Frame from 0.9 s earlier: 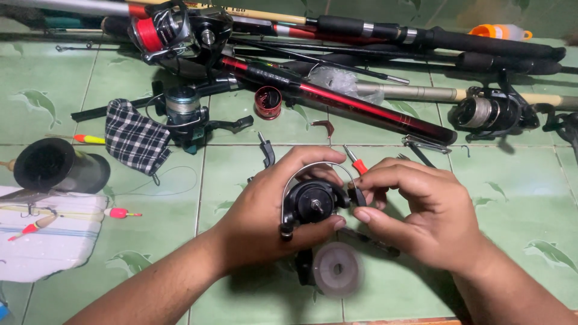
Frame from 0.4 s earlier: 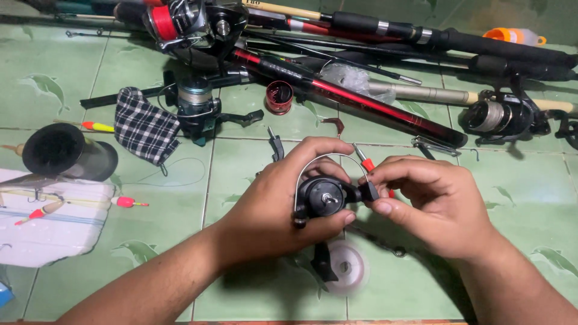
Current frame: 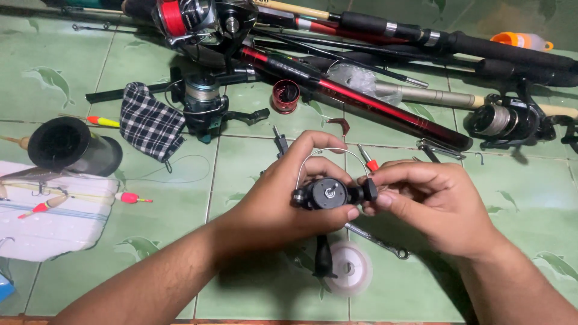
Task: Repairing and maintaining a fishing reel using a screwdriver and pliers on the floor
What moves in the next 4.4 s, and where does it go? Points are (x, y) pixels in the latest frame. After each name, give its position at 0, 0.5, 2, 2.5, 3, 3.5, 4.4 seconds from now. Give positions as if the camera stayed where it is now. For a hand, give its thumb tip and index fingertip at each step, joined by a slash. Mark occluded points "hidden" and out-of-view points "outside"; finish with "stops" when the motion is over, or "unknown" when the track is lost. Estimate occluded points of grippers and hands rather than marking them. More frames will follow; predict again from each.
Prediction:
black spinning reel without spool: (327, 197) (322, 206) (314, 129) (310, 132) (314, 136) (313, 132) (305, 130)
red-handled screwdriver: (374, 168) (374, 168) (374, 168) (378, 172) (367, 155) (367, 153) (367, 158)
left hand: (345, 220)/(343, 152) (340, 212)/(343, 164) (310, 146)/(308, 131) (310, 144)/(303, 130) (309, 140)/(304, 125) (302, 139)/(305, 121) (299, 130)/(300, 114)
right hand: (383, 202)/(372, 187) (364, 203)/(349, 194) (436, 140)/(424, 132) (379, 180)/(383, 167) (371, 162)/(368, 153) (370, 160)/(367, 154) (369, 164)/(364, 156)

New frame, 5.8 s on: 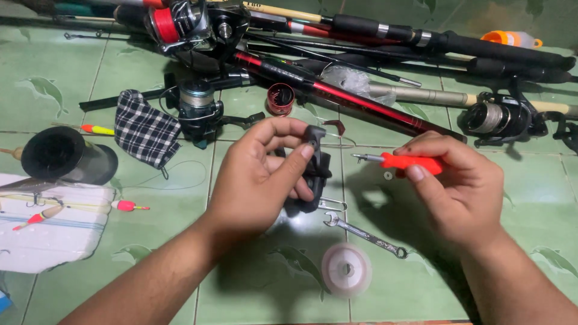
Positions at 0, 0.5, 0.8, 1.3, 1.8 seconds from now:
black spinning reel without spool: (312, 170) (323, 192) (325, 198) stops
red-handled screwdriver: (401, 162) (383, 172) (378, 175) stops
left hand: (306, 157)/(308, 134) (322, 186)/(337, 153) (324, 188)/(337, 160) (324, 190)/(333, 155) (323, 191)/(334, 166)
right hand: (410, 173)/(404, 158) (390, 184)/(386, 168) (384, 186)/(383, 172) (382, 192)/(381, 172) (381, 192)/(382, 170)

